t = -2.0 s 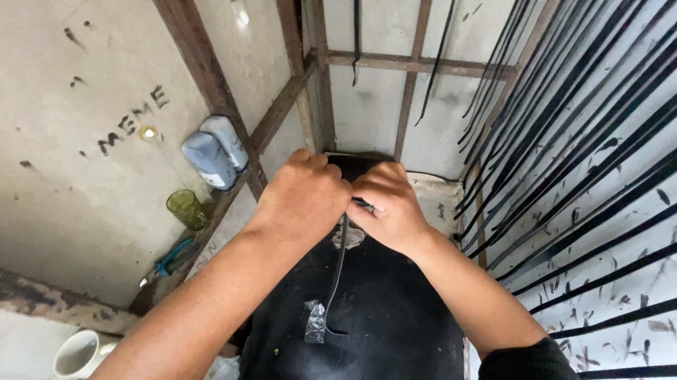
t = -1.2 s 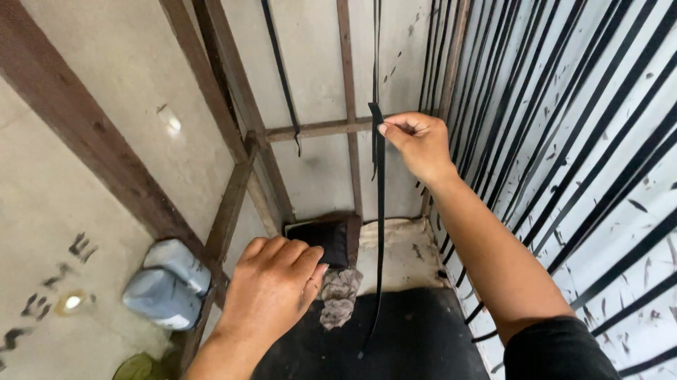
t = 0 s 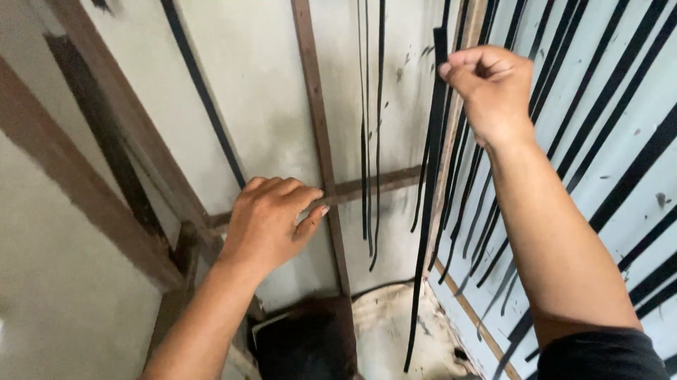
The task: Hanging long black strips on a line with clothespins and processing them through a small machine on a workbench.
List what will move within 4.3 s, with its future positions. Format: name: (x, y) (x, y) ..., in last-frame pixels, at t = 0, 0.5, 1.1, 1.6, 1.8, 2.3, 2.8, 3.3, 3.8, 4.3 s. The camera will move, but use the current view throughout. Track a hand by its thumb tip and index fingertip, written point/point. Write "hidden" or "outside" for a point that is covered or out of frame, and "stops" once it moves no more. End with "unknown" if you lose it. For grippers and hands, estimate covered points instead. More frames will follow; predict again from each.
long black strip: (429, 195) (413, 113) (408, 79) (405, 47) (403, 40) (400, 23) (400, 24) (392, 23) (388, 23) (384, 23)
left hand: (320, 207)/(318, 198) (339, 46)/(335, 23) outside outside outside outside outside outside outside outside
right hand: (443, 64)/(448, 64) outside outside outside outside outside outside outside outside outside

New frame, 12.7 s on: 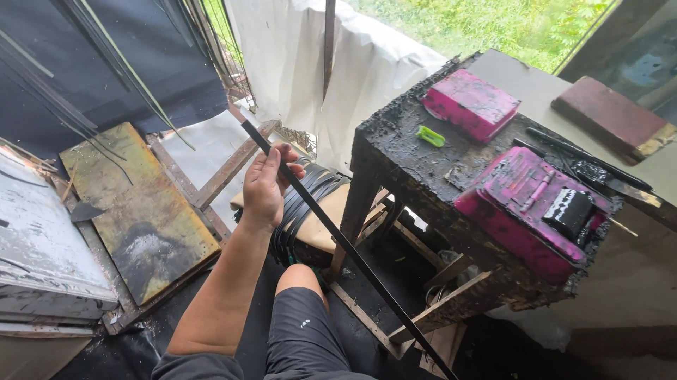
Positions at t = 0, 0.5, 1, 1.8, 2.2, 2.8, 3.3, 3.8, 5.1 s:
long black strip: (344, 243) (340, 264) (378, 298) (409, 325) (402, 298) (436, 187) (470, 94) (444, 77) outside
left hand: (273, 150)/(287, 146) (255, 162)/(271, 159) (281, 211)/(278, 199) (374, 303)/(380, 294) (347, 263)/(352, 256) (361, 140)/(363, 118) (422, 75)/(418, 49) (404, 64)/(403, 38) outside

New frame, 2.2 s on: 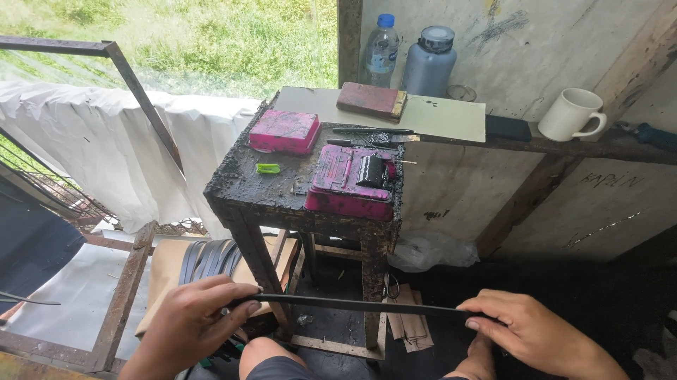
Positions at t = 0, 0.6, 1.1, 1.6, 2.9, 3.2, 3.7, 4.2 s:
long black strip: (317, 302) (259, 205) (238, 133) (216, 130) (88, 94) (104, 117) (208, 175) (212, 171)
left hand: (254, 305)/(256, 297) (182, 202)/(172, 186) (185, 139)/(173, 123) (169, 137)/(158, 121) (40, 105)/(30, 93) (89, 122)/(79, 111) (153, 173)/(165, 147) (336, 166)/(336, 159)
right hand: (472, 324)/(455, 312) (477, 233)/(470, 223) (419, 171)/(424, 145) (388, 168)/(391, 138) (372, 164)/(363, 128) (360, 163)/(353, 145) (354, 162)/(342, 156) (355, 163)/(342, 159)

